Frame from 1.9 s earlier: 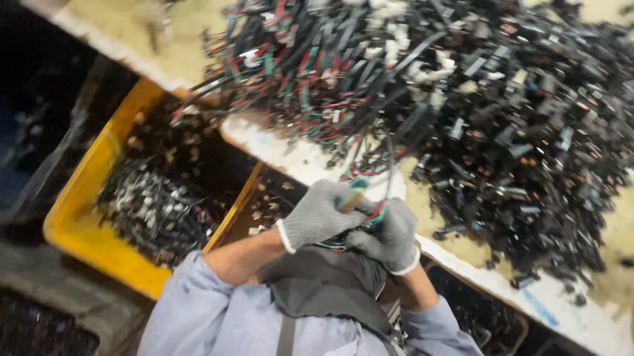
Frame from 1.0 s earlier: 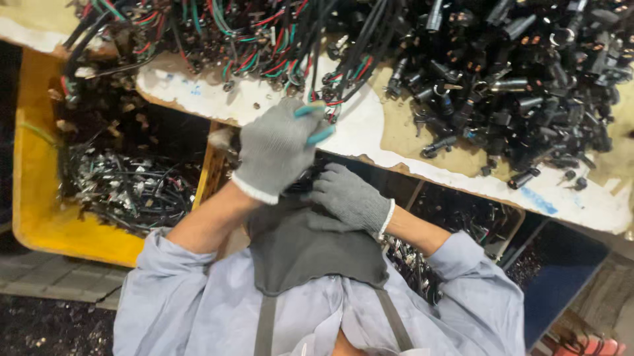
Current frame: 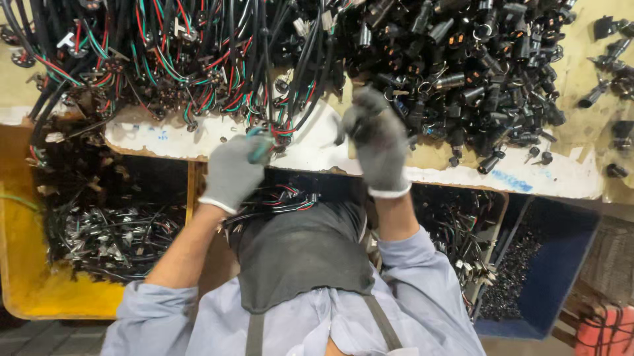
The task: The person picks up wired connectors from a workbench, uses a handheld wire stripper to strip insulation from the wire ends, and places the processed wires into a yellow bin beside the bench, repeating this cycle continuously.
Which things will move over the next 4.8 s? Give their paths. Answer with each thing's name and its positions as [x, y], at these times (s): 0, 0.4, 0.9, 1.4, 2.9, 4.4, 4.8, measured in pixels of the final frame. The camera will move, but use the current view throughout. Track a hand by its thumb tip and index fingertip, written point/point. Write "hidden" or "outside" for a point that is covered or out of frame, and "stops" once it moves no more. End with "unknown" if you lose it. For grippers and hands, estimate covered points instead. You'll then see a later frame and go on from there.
teal and yellow handled pliers: [260, 145] [241, 153] [263, 188] [208, 219] [251, 144] [275, 147] [288, 142]
black cable with red and green wires: hidden hidden [314, 116] [308, 157] hidden hidden hidden
black ignition lock cylinder: [363, 117] [336, 165] [322, 188] hidden hidden hidden hidden
left hand: [269, 150]/[271, 138] [255, 159]/[253, 141] [289, 202]/[296, 179] [261, 223]/[260, 196] [284, 168]/[288, 145] [292, 156]/[285, 149] [282, 155]/[284, 142]
right hand: [341, 134]/[344, 113] [311, 170]/[325, 160] [305, 198]/[308, 176] [294, 229]/[303, 210] [307, 194]/[315, 178] [378, 109]/[378, 95] [413, 101]/[409, 84]

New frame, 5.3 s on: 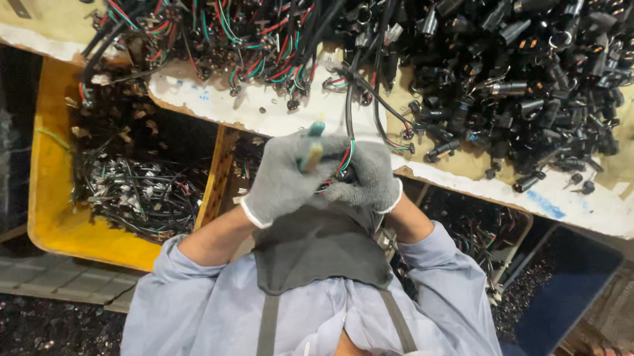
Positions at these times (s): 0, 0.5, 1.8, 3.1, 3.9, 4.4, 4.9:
teal and yellow handled pliers: [313, 146] [318, 278] [259, 154] [297, 150] [313, 307] [307, 237] [311, 168]
black cable with red and green wires: [350, 104] [300, 144] hidden hidden hidden hidden hidden
black cable with red and green wires: hidden hidden [292, 109] [335, 115] [271, 155] [289, 164] [317, 164]
black ignition lock cylinder: hidden hidden [457, 158] [348, 179] hidden hidden hidden
left hand: [337, 167]/[343, 144] [342, 279]/[348, 255] [278, 155]/[266, 142] [322, 172]/[329, 150] [345, 294]/[350, 285] [352, 270]/[359, 257] [329, 177]/[322, 156]
right hand: [325, 197]/[328, 149] [309, 210]/[314, 195] [437, 153]/[456, 153] [324, 197]/[341, 162] [306, 218]/[308, 201] [306, 207]/[307, 186] [331, 182]/[334, 168]

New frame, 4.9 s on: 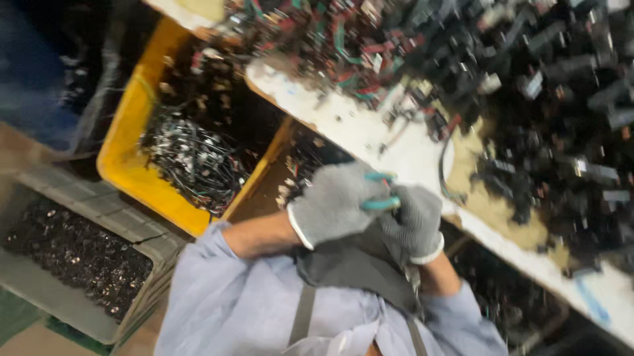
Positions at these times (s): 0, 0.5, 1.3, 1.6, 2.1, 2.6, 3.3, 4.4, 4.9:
teal and yellow handled pliers: [378, 192] [381, 176] [357, 182] [370, 287] [364, 142] [372, 143] [340, 206] [404, 154] [369, 150]
black cable with red and green wires: [379, 188] [400, 195] hidden hidden hidden hidden hidden hidden hidden
black cable with red and green wires: hidden hidden hidden hidden [430, 104] [439, 113] [400, 154] hidden hidden
black cable with red and green wires: hidden hidden hidden hidden hidden hidden hidden [446, 125] [458, 151]
black ignition lock cylinder: hidden hidden hidden hidden hidden hidden hidden [516, 148] [431, 216]
left hand: [394, 206]/[393, 184] [392, 201]/[392, 184] [387, 220]/[388, 209] [390, 300]/[394, 278] [366, 152]/[370, 144] [377, 158]/[394, 149] [376, 255]/[391, 250] [399, 180]/[395, 161] [397, 190]/[410, 161]
right hand: [383, 208]/[391, 196] [384, 210]/[399, 189] [369, 217]/[381, 199] [349, 243]/[353, 219] [429, 127]/[451, 122] [458, 181]/[448, 170] [362, 217]/[366, 203] [495, 132]/[513, 135] [421, 213]/[428, 206]

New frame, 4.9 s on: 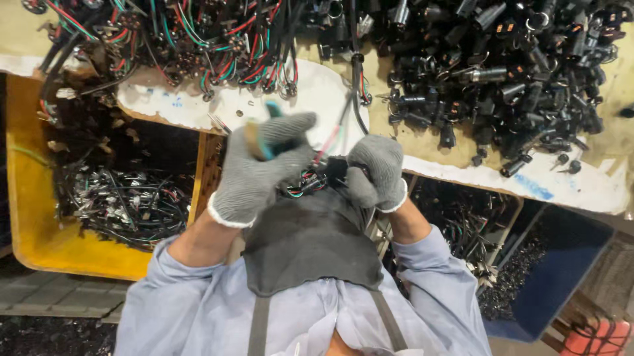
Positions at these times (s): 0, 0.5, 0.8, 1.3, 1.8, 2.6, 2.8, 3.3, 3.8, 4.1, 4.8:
teal and yellow handled pliers: [265, 131] [304, 149] [200, 150] [369, 154] [312, 152] [285, 119] [289, 119] [270, 110] [283, 160] [286, 162] [368, 85]
black cable with red and green wires: [349, 99] [347, 109] [335, 109] [243, 154] hidden hidden hidden hidden hidden hidden hidden
black ignition lock cylinder: [359, 170] [345, 179] [333, 181] hidden hidden hidden hidden hidden hidden hidden hidden
black cable with red and green wires: hidden hidden hidden hidden [337, 101] [313, 85] [319, 82] [306, 74] [322, 126] [333, 116] hidden
black ignition lock cylinder: hidden hidden hidden hidden hidden [411, 139] [398, 149] [342, 170] [336, 177] [336, 179] hidden
left hand: [309, 159]/[311, 126] [337, 170]/[345, 140] [296, 179]/[297, 157] [372, 174]/[368, 158] [327, 163]/[322, 145] [283, 130]/[289, 121] [282, 132]/[293, 121] [287, 126]/[291, 110] [314, 172]/[313, 141] [302, 183]/[308, 154] [377, 100]/[354, 97]
right hand: [348, 170]/[353, 161] [330, 213]/[332, 153] [310, 198]/[321, 172] [319, 198]/[321, 187] [331, 138]/[331, 137] [398, 141]/[419, 131] [382, 157]/[398, 133] [331, 173]/[337, 155] [328, 198]/[335, 166] [315, 195]/[326, 168] [310, 207]/[314, 187]

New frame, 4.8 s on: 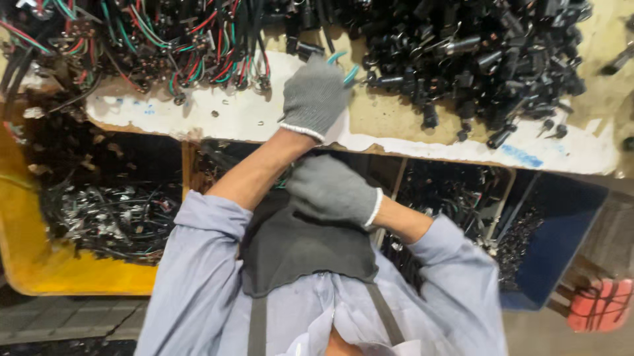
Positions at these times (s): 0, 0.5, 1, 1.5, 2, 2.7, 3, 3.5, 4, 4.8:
teal and yellow handled pliers: [343, 68] [246, 106] [219, 116] [166, 158] [290, 292] [255, 77] [281, 116] [282, 113] [272, 135] [282, 295]
black cable with red and green wires: [326, 35] [279, 44] [282, 54] [329, 104] [271, 135] hidden hidden hidden hidden hidden
black ignition lock cylinder: hidden hidden [329, 153] [315, 165] hidden hidden hidden hidden hidden hidden
black cable with red and green wires: hidden hidden hidden hidden hidden [278, 23] [303, 63] [303, 63] [286, 83] [259, 151]
black ignition lock cylinder: hidden hidden hidden hidden hidden [305, 50] [358, 59] [351, 132] [314, 156] hidden
left hand: [354, 83]/[330, 83] [258, 119]/[254, 107] [266, 137]/[264, 115] [265, 180]/[263, 155] [318, 294]/[321, 277] [269, 80]/[265, 77] [288, 132]/[290, 122] [280, 126]/[286, 119] [299, 152]/[302, 131] [315, 288]/[330, 269]
right hand: [297, 199]/[299, 178] [374, 96]/[384, 82] [304, 159]/[323, 130] [294, 183]/[303, 159] [298, 210]/[298, 198] [305, 69]/[318, 47] [345, 69]/[358, 52] [340, 125]/[341, 119] [301, 190]/[297, 138] [295, 200]/[292, 185]

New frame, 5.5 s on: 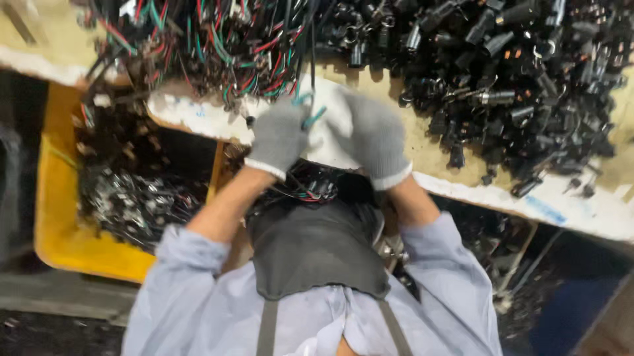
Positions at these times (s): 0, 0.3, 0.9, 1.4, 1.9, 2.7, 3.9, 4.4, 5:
teal and yellow handled pliers: [307, 110] [308, 130] [271, 118] [265, 156] [314, 190] [271, 129] [268, 150] [321, 289] [302, 131]
black cable with red and green wires: [313, 54] [316, 76] [315, 78] [324, 109] [225, 170] hidden hidden hidden hidden
black ignition lock cylinder: hidden hidden [339, 161] [335, 182] hidden hidden hidden hidden hidden
black cable with red and green wires: hidden hidden hidden hidden hidden [309, 80] [328, 107] [262, 177] hidden
black ignition lock cylinder: hidden hidden hidden hidden hidden [407, 81] [331, 182] hidden hidden
left hand: [319, 130]/[305, 116] [310, 135]/[309, 130] [303, 136]/[305, 116] [297, 179]/[296, 170] [332, 193]/[330, 183] [282, 133]/[280, 121] [295, 176]/[298, 163] [340, 278]/[344, 266] [307, 142]/[302, 132]
right hand: [322, 125]/[333, 103] [353, 69]/[361, 53] [323, 167]/[332, 152] [311, 201]/[325, 173] [309, 236]/[314, 214] [384, 86]/[393, 79] [310, 200]/[320, 167] [303, 234]/[306, 211] [374, 84]/[390, 80]

